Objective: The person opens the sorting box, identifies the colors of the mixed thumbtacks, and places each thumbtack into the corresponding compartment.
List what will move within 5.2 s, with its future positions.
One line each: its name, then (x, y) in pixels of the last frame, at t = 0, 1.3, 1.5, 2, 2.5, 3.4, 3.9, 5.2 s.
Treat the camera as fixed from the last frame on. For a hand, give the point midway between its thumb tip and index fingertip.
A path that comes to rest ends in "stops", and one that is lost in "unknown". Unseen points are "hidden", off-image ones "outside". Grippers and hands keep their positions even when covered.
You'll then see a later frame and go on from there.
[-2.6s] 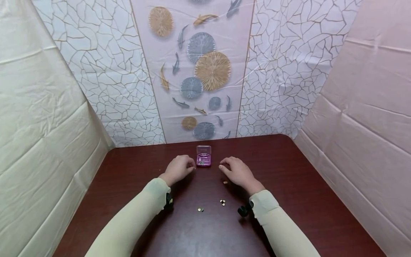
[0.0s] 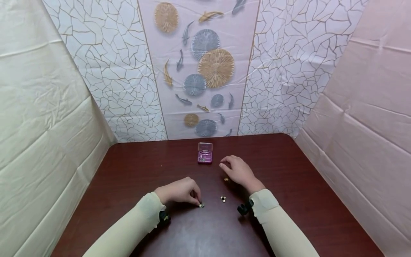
pale green thumbtack: (200, 206) (197, 166) hidden hidden hidden hidden hidden hidden
left hand: (204, 203) (202, 165) (203, 162) (204, 159) (205, 159) (207, 202) (206, 203) (202, 159)

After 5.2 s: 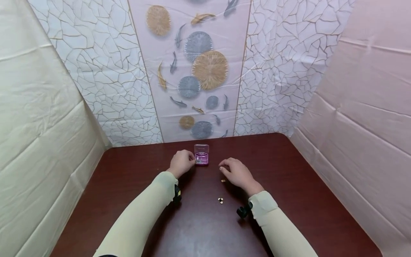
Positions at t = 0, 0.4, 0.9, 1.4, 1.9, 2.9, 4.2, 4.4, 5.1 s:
left hand: (199, 161) (199, 160) (198, 163) (196, 177) (196, 185) (189, 187) stops
right hand: (223, 167) (228, 175) (229, 179) (227, 179) (228, 180) (216, 161) (207, 154) stops

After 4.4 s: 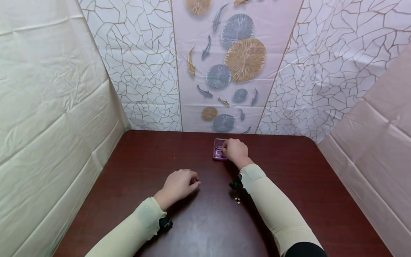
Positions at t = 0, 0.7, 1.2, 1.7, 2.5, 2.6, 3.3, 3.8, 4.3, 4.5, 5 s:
right hand: (226, 148) (228, 150) (234, 151) (244, 164) (245, 179) (244, 179) (243, 169) (238, 156) (230, 150) stops

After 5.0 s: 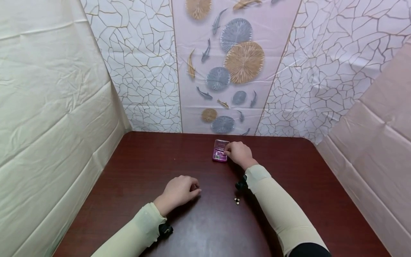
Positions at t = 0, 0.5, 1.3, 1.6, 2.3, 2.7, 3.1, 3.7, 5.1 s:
right hand: (228, 152) (231, 155) (241, 187) (242, 196) (241, 200) (242, 198) (242, 183) (232, 159) (226, 153)

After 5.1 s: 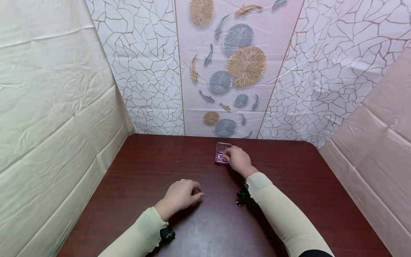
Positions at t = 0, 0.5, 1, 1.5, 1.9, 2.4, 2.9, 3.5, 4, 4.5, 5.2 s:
left hand: (206, 193) (207, 194) (208, 195) (209, 196) (211, 196) (210, 196) (213, 195) stops
right hand: (228, 156) (233, 159) (238, 180) (242, 199) (241, 201) (242, 188) (237, 162) (230, 158) (231, 157) (232, 163) (244, 199)

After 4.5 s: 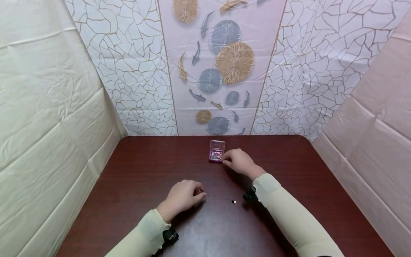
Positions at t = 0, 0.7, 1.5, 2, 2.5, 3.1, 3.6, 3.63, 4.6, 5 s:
right hand: (226, 161) (239, 196) (238, 201) (237, 200) (236, 185) (227, 158) (222, 157) (222, 157) (231, 177) (235, 199)

